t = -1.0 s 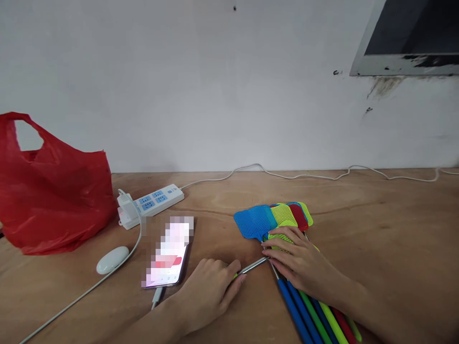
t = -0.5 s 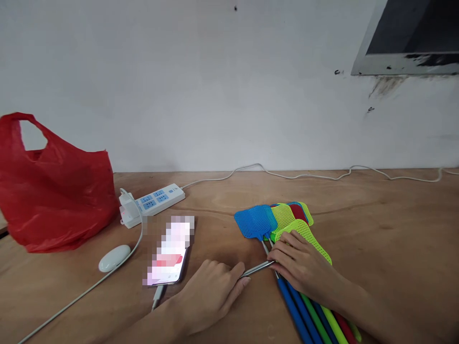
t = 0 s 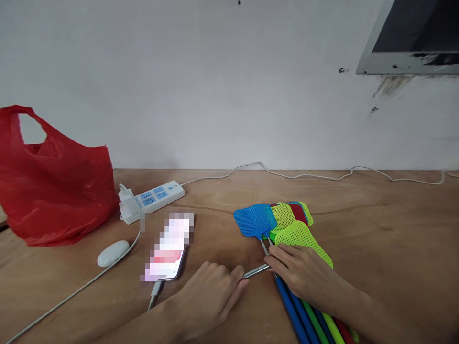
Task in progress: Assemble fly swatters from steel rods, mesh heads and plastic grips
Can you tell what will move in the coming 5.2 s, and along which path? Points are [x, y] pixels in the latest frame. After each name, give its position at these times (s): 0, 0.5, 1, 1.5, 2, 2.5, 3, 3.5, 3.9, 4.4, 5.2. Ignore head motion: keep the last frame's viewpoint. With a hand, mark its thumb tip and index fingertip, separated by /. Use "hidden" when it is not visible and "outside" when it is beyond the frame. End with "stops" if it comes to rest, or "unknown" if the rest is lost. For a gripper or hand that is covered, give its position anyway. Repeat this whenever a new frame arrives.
lime mesh swatter head: [301, 242] [307, 240] [330, 221] [322, 233] [324, 242] [297, 224] [299, 225] [310, 227] [312, 225] [310, 214] [321, 217]
steel rod: [256, 271] [257, 272] [264, 262] [257, 263] [262, 265] [250, 255] [252, 256] [257, 260] [259, 261] [264, 247] [270, 249]
lime plastic grip: hidden hidden [225, 282] [206, 288] [225, 280] [224, 276] [228, 274] [235, 274] [239, 275] [241, 265] [242, 271]
left hand: [246, 283]/[234, 293] [248, 283]/[235, 291] [237, 283]/[227, 292] [224, 285]/[209, 305] [241, 279]/[227, 296] [241, 268]/[227, 291] [245, 271]/[234, 289] [247, 274]/[236, 295] [249, 273]/[231, 292] [240, 271]/[234, 290] [245, 263]/[228, 290]
right hand: [276, 259]/[269, 267] [271, 265]/[275, 270] [299, 246]/[298, 249] [319, 223]/[318, 200] [307, 226]/[306, 230] [307, 203]/[288, 217] [265, 242]/[259, 242] [272, 244]/[267, 247] [275, 244]/[269, 248] [282, 232]/[274, 232] [283, 235]/[278, 240]

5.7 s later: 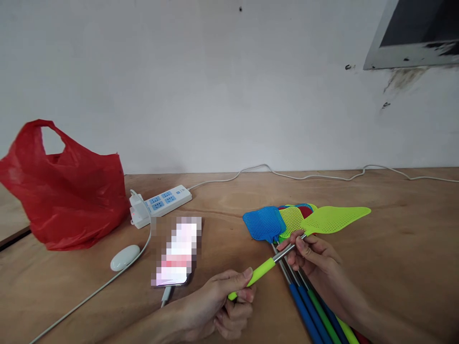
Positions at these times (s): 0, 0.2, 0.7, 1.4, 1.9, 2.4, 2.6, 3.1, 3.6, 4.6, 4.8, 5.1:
lime mesh swatter head: [334, 219] [332, 220] [329, 221] [367, 200] [284, 203] [262, 225] [259, 227] [252, 248] [254, 262] [231, 237] [223, 234] [220, 233]
steel rod: [282, 253] [282, 253] [280, 251] [309, 231] [328, 291] [334, 298] [334, 301] [335, 302] [335, 299] [335, 286] [336, 284] [320, 286]
lime plastic grip: [254, 277] [254, 277] [257, 271] [249, 270] [234, 265] hidden hidden hidden hidden hidden hidden hidden
left hand: [256, 269]/[239, 298] [256, 269]/[240, 299] [256, 278]/[244, 302] [248, 266]/[233, 295] [233, 269]/[236, 253] [217, 270]/[224, 255] [216, 270]/[223, 256] [215, 266]/[220, 259] [235, 275]/[242, 272] [244, 277]/[242, 254] [239, 268]/[232, 249] [238, 268]/[231, 247]
right hand: [295, 238]/[290, 244] [294, 238]/[290, 245] [295, 235]/[289, 242] [320, 217]/[323, 230] [299, 229]/[296, 248] [289, 248]/[303, 272] [291, 252]/[306, 277] [287, 252]/[315, 290] [288, 246]/[309, 285] [297, 235]/[311, 263] [300, 228]/[308, 257] [300, 227]/[294, 250]

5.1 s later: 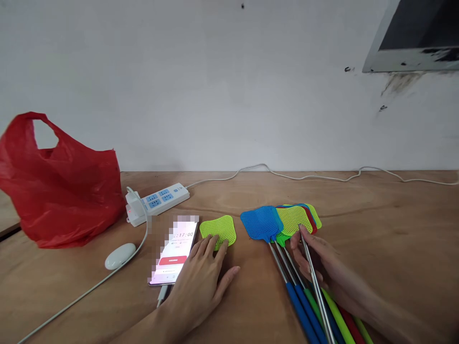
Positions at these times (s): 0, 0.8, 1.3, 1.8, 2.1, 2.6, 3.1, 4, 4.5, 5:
steel rod: [316, 285] [303, 286] [303, 286] [300, 286] [293, 287] [251, 289] [225, 291] stops
left hand: [236, 266]/[228, 245] [230, 269]/[227, 279] [220, 260]/[219, 265] [237, 274]/[231, 249] [233, 270]/[232, 249] [225, 267]/[236, 249] [230, 273]/[241, 262] [235, 274]/[241, 266] stops
right hand: [298, 227]/[291, 249] [292, 233]/[289, 253] [291, 234]/[287, 253] [292, 233]/[287, 254] [289, 236]/[281, 247] [282, 254]/[274, 230] [282, 254]/[277, 257] [281, 262]/[283, 267] [296, 246]/[295, 250] [311, 243]/[304, 234]

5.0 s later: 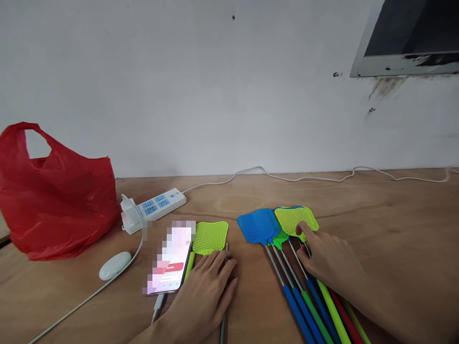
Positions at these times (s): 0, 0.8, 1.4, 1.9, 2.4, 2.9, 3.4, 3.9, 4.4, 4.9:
lime mesh swatter head: [296, 221] [292, 204] [308, 206] [305, 213] [294, 221] [307, 232] [309, 232] [308, 241] [309, 246] [306, 251]
steel rod: [311, 257] [309, 255] [280, 252] [268, 256] [264, 257] [269, 268] [267, 265] [260, 275] [258, 279] [255, 287]
lime plastic grip: [333, 312] [332, 312] [256, 288] [240, 289] [235, 292] [244, 293] [241, 291] [231, 292] [234, 291] hidden
left hand: [234, 280]/[240, 271] [232, 276]/[238, 268] [243, 291]/[249, 296] [244, 290]/[235, 301] [241, 291]/[235, 304] [243, 294]/[236, 312] [244, 290]/[240, 300] [241, 290]/[239, 296] [246, 298]/[242, 296] [243, 296]/[232, 304]
right hand: [307, 245]/[300, 236] [298, 228]/[304, 230] [291, 235]/[286, 234] [285, 250]/[273, 248] [294, 255]/[281, 248] [284, 258]/[284, 261] [280, 258]/[281, 259] [275, 267]/[278, 270] [275, 272]/[277, 279] [271, 280]/[279, 291]

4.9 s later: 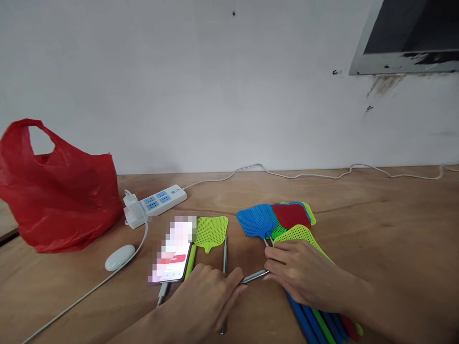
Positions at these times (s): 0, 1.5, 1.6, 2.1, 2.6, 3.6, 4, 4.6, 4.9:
lime mesh swatter head: [301, 242] [305, 247] [305, 236] [305, 225] [299, 221] [319, 220] [319, 211] [304, 201] [302, 202]
steel rod: [254, 276] [254, 269] [253, 261] [259, 258] [263, 260] [268, 252] [269, 260] [268, 259] [267, 263]
lime plastic grip: hidden [224, 283] [224, 279] [244, 272] [248, 279] [251, 264] [242, 286] hidden hidden
left hand: [242, 284]/[232, 292] [236, 283]/[228, 297] [235, 276]/[230, 291] [251, 273]/[245, 292] [255, 266]/[246, 295] [259, 273]/[248, 285] [253, 269]/[229, 301] [198, 249]/[199, 238] [199, 253]/[202, 245]
right hand: [269, 269]/[276, 280] [297, 223]/[290, 236] [315, 211]/[292, 225] [271, 242]/[263, 244] [272, 237]/[264, 243] [283, 233]/[281, 249] [290, 226]/[291, 240] [278, 224]/[282, 239] [278, 225]/[281, 242]

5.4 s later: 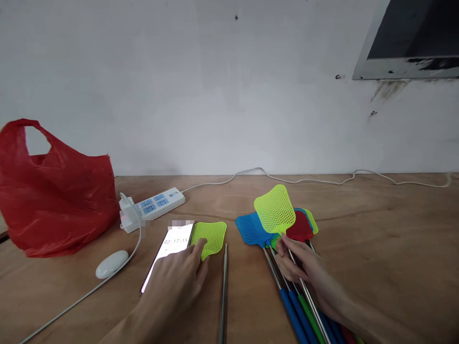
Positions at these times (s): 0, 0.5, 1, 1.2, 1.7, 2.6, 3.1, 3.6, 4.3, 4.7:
lime mesh swatter head: [275, 209] [251, 231] [236, 245] [236, 245] [234, 245] [236, 249] [212, 227] [215, 239] stops
steel rod: [305, 290] [310, 301] [303, 311] [305, 310] [306, 306] [307, 298] [311, 292] [311, 293] [304, 291] [282, 293]
left hand: [199, 258]/[202, 245] [226, 240]/[225, 226] [230, 246]/[222, 224] [226, 243]/[217, 221] [220, 245]/[211, 231] [222, 239]/[222, 228] [204, 233]/[208, 230] [207, 241]/[207, 233] [221, 258]/[224, 239] [229, 276]/[237, 267]
right hand: [280, 233]/[282, 258] [278, 259]/[285, 279] [263, 270]/[281, 293] [262, 269]/[280, 293] [258, 271]/[277, 302] [273, 256]/[255, 258] [279, 246]/[263, 245] [279, 249]/[266, 254] [284, 232]/[283, 256] [270, 247]/[265, 237]

